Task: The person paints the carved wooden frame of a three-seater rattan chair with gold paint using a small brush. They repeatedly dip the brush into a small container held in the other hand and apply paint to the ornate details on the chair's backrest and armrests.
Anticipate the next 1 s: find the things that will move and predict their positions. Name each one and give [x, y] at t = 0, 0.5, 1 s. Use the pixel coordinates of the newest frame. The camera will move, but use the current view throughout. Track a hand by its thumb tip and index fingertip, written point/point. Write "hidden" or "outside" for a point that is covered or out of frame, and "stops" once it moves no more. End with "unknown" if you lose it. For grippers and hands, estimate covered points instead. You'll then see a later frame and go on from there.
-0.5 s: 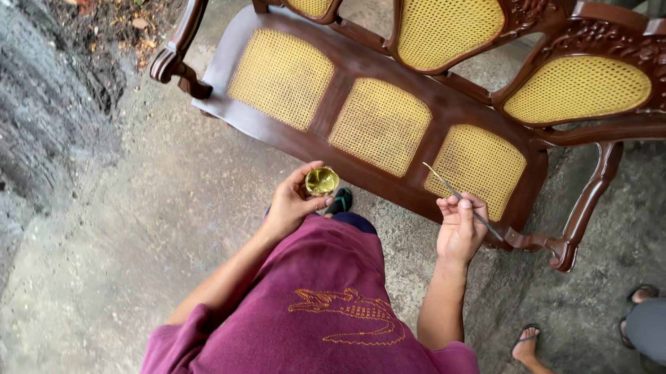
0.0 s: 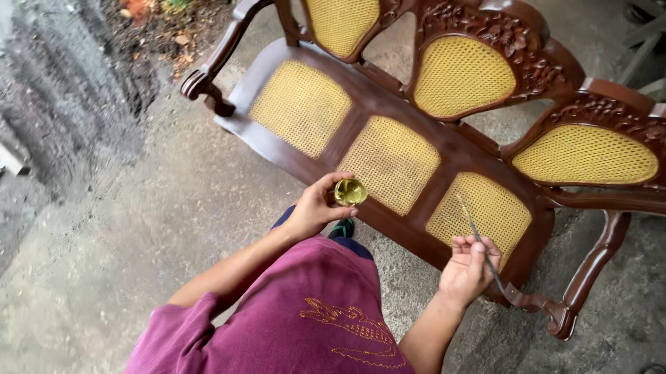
small gold paint container: [351, 192] [354, 172] [369, 156]
thin paintbrush: [481, 244] [494, 231] [480, 237]
left hand: [354, 214]/[353, 177] [359, 191]/[358, 155] [369, 176]/[375, 140]
right hand: [481, 246]/[485, 241] [495, 235]/[500, 228] [483, 248]/[491, 241]

